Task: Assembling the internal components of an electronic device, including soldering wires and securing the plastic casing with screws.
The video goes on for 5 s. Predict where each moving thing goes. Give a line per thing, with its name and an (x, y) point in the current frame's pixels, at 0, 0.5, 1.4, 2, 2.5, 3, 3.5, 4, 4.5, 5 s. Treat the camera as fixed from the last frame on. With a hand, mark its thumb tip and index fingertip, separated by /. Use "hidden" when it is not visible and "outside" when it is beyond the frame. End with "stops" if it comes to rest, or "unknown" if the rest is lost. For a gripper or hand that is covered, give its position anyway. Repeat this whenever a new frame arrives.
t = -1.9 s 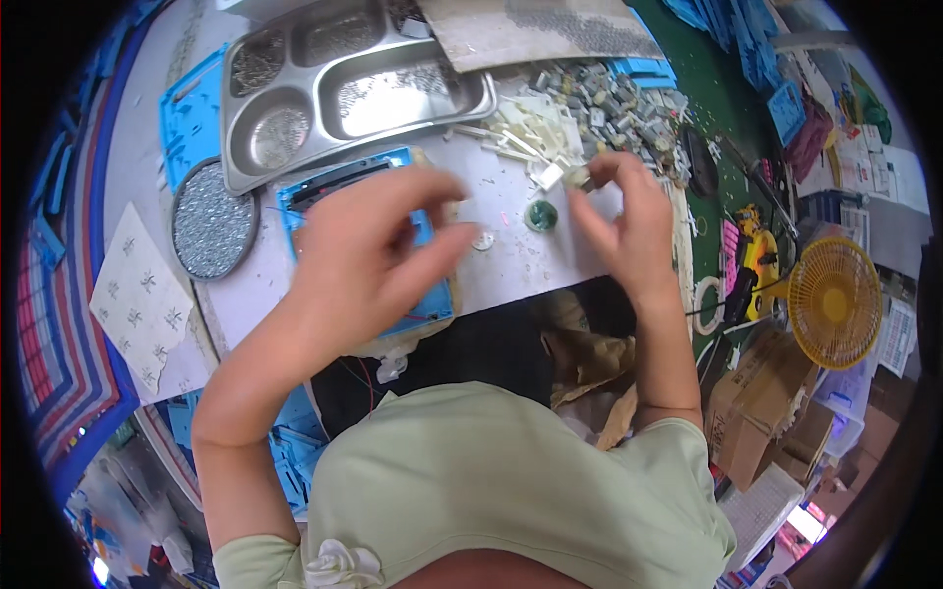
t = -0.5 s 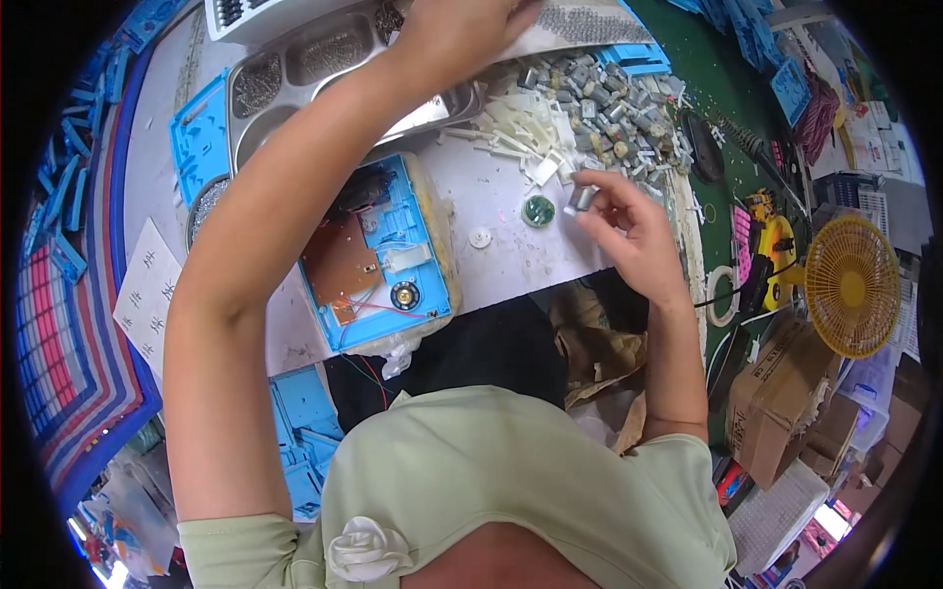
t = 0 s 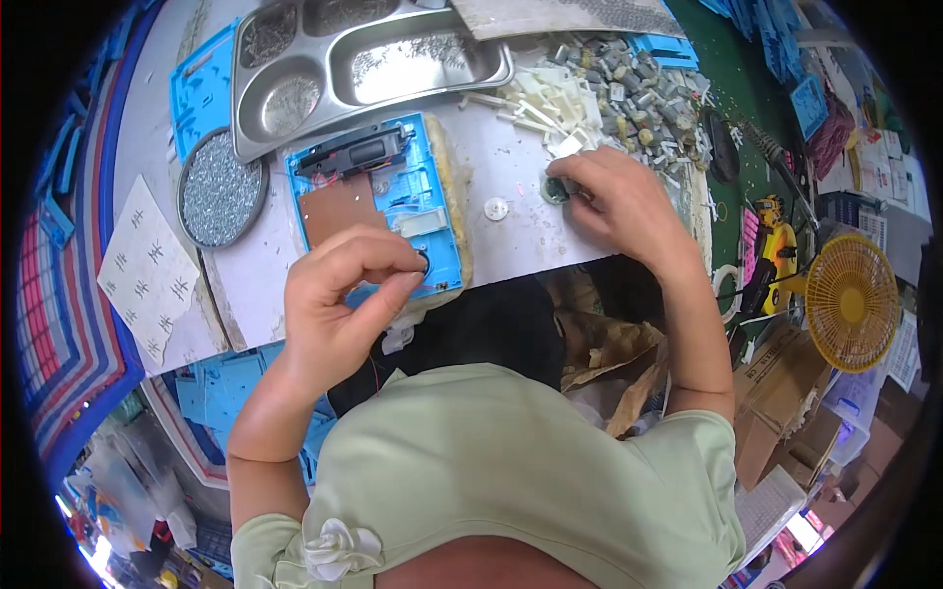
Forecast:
small silver motor: (569, 186) (466, 246) (431, 281) (445, 264) (489, 164) (425, 179) hidden hidden hidden hidden
left hand: (409, 279)/(415, 263) (438, 285)/(428, 250) (415, 292)/(402, 276) (407, 279)/(393, 259) (380, 226)/(388, 202) (352, 257)/(360, 225) (358, 266)/(364, 229) (342, 254)/(350, 231) (340, 252)/(341, 233) (342, 237)/(323, 211)
right hand: (583, 194)/(561, 167) (473, 276)/(450, 214) (445, 294)/(428, 274) (461, 269)/(445, 253) (488, 187)/(491, 151) (442, 190)/(435, 163) (377, 199)/(349, 187) (375, 188)/(363, 180) (362, 193)/(351, 180) (368, 185)/(363, 173)

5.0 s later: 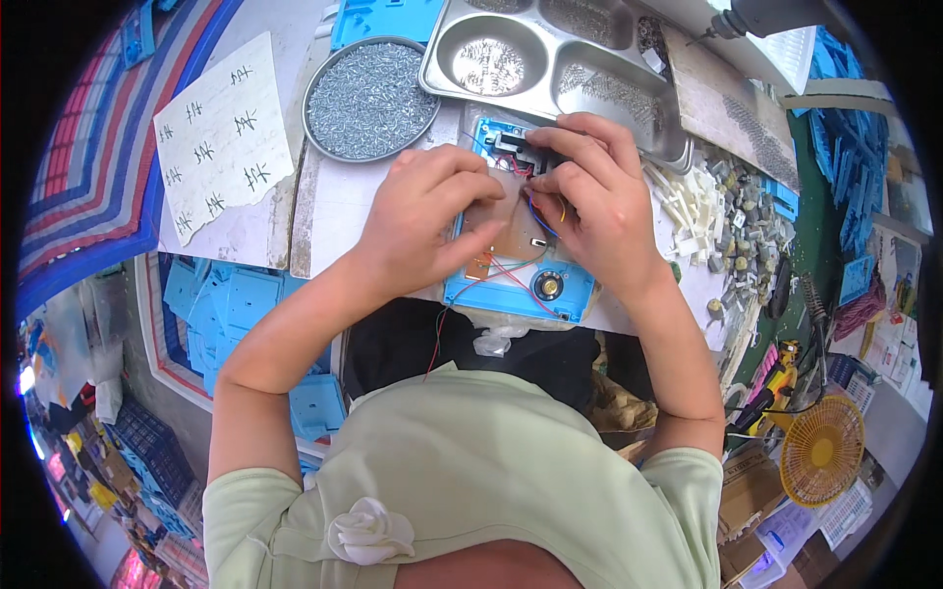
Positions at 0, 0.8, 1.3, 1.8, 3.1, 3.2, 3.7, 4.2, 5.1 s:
black soldering iron: (819, 324) (819, 324) (819, 324) (819, 324) (692, 309) (690, 306) (688, 302) (689, 302) (696, 304)
left hand: (491, 222)/(496, 191) (478, 168)/(483, 148) (556, 198)/(580, 178) (565, 205)/(576, 196) (564, 210)/(575, 200) (564, 210)/(574, 200) (566, 211)/(575, 200) stops
right hand: (542, 191)/(552, 181) (562, 207)/(570, 197) (579, 204)/(595, 198) (745, 299)/(754, 301) (659, 315)/(686, 294) (656, 313)/(683, 292) (654, 308)/(680, 290) (656, 309)/(682, 290) (661, 311)/(689, 290)

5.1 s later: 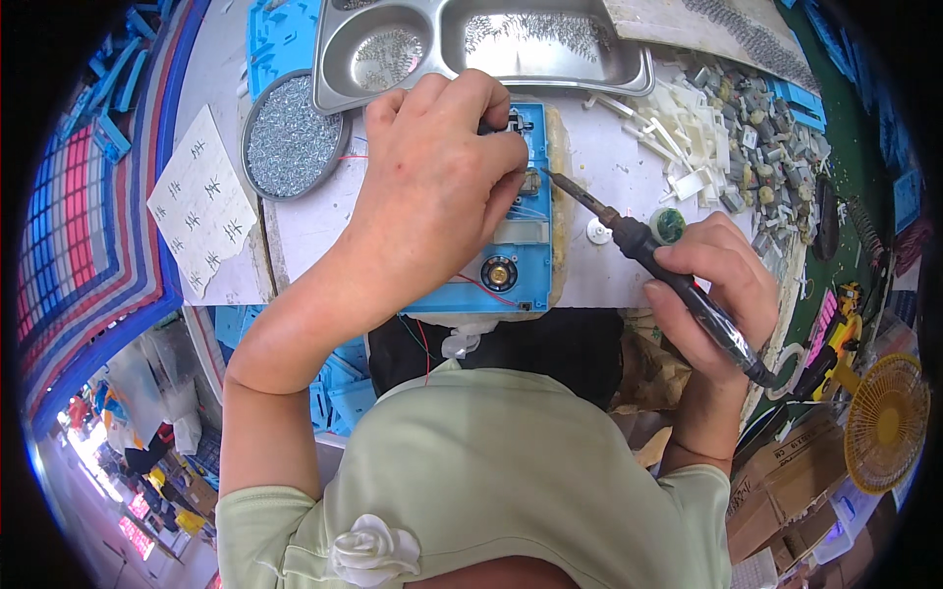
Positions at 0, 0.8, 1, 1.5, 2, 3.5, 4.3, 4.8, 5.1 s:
black soldering iron: (667, 272) (691, 272) (682, 271) (674, 279) (658, 292) (643, 299) (663, 299) (673, 297) (674, 293)
left hand: (505, 181)/(506, 168) (447, 191)/(469, 173) (451, 197)/(464, 182) (500, 207)/(514, 189) (500, 200)/(512, 185) (502, 198)/(512, 188) (501, 201)/(512, 188) (501, 198)/(516, 183) (479, 185)/(470, 139)
right hand: (645, 281)/(667, 250) (666, 276)/(691, 247) (664, 273)/(690, 244) (661, 281)/(686, 251) (640, 300)/(664, 270) (632, 300)/(657, 272) (650, 299)/(677, 269) (655, 298)/(682, 268) (664, 297)/(692, 267)

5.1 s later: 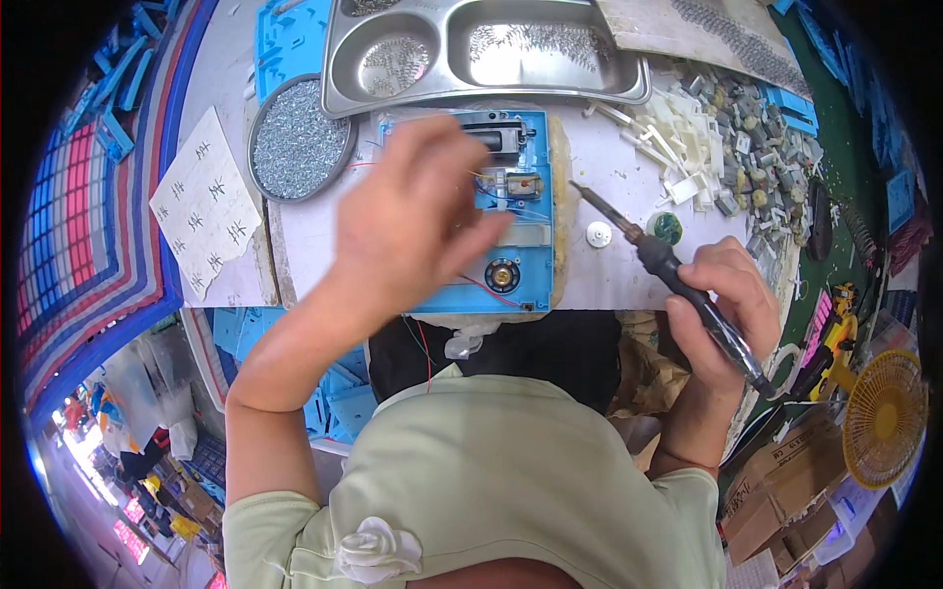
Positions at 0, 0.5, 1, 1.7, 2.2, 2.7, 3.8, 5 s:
black soldering iron: (678, 284) (683, 268) (667, 260) (533, 128) (496, 132) (495, 136) (585, 264) (605, 261)
thin red wire: (364, 165) (401, 176) (415, 173) (452, 166) stops
left hand: (486, 188)/(480, 143) (396, 186)/(390, 167) (399, 183)/(402, 168) (458, 175)/(453, 165) (461, 175)/(456, 162) (446, 173)/(446, 167) (452, 184)/(438, 179) (453, 181)/(438, 179)
right hand: (664, 297)/(691, 267) (670, 287)/(698, 252) (656, 281)/(683, 247) (492, 168)/(490, 77) (473, 166)/(456, 90) (476, 160)/(460, 99) (566, 267)/(581, 247) (585, 269)/(597, 248)

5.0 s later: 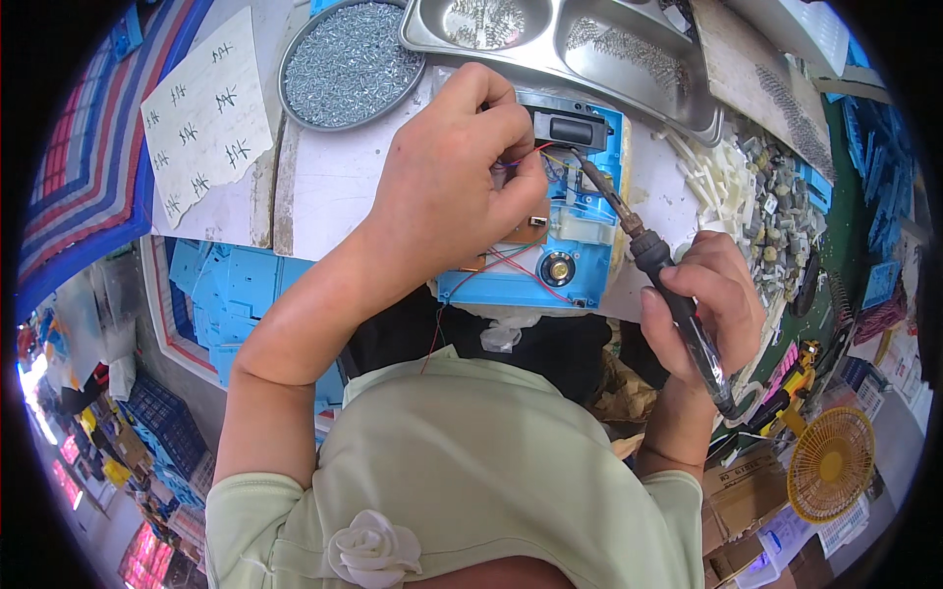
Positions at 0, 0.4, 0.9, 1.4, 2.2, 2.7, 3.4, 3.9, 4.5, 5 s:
black soldering iron: (666, 281) (670, 282) (660, 271) (655, 263) (658, 260) (670, 269) (679, 283) (661, 271) (662, 271) (683, 283)
right hand: (639, 283)/(669, 270) (644, 283)/(675, 270) (636, 268)/(661, 249) (630, 261)/(653, 239) (634, 260)/(659, 241) (647, 270)/(674, 247) (654, 287)/(686, 266) (633, 263)/(660, 242) (634, 268)/(660, 246) (659, 283)/(689, 266)

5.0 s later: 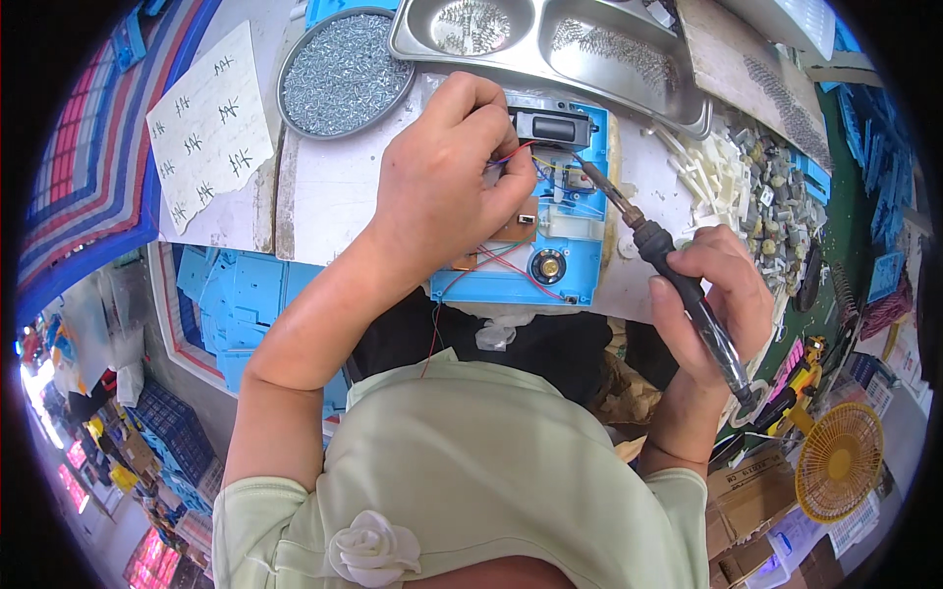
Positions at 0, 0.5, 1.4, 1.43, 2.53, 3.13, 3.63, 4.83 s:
black soldering iron: (673, 275) (713, 291) (637, 196) (630, 194) (671, 322) (662, 309) (672, 278) (675, 316)
thin red wire: (523, 144) hidden hidden hidden (504, 147) stops
left hand: (514, 155)/(500, 151) (544, 202)/(538, 181) (548, 208)/(543, 201) (548, 208)/(542, 202) (523, 244)/(537, 234) (528, 246)/(543, 233) (527, 245)/(540, 234) (525, 247)/(537, 238)
right hand: (650, 276)/(677, 257) (691, 293)/(725, 280) (595, 216)/(622, 163) (592, 212)/(617, 158) (649, 327)/(657, 296) (642, 320)/(645, 288) (653, 280)/(652, 254) (654, 317)/(661, 281)

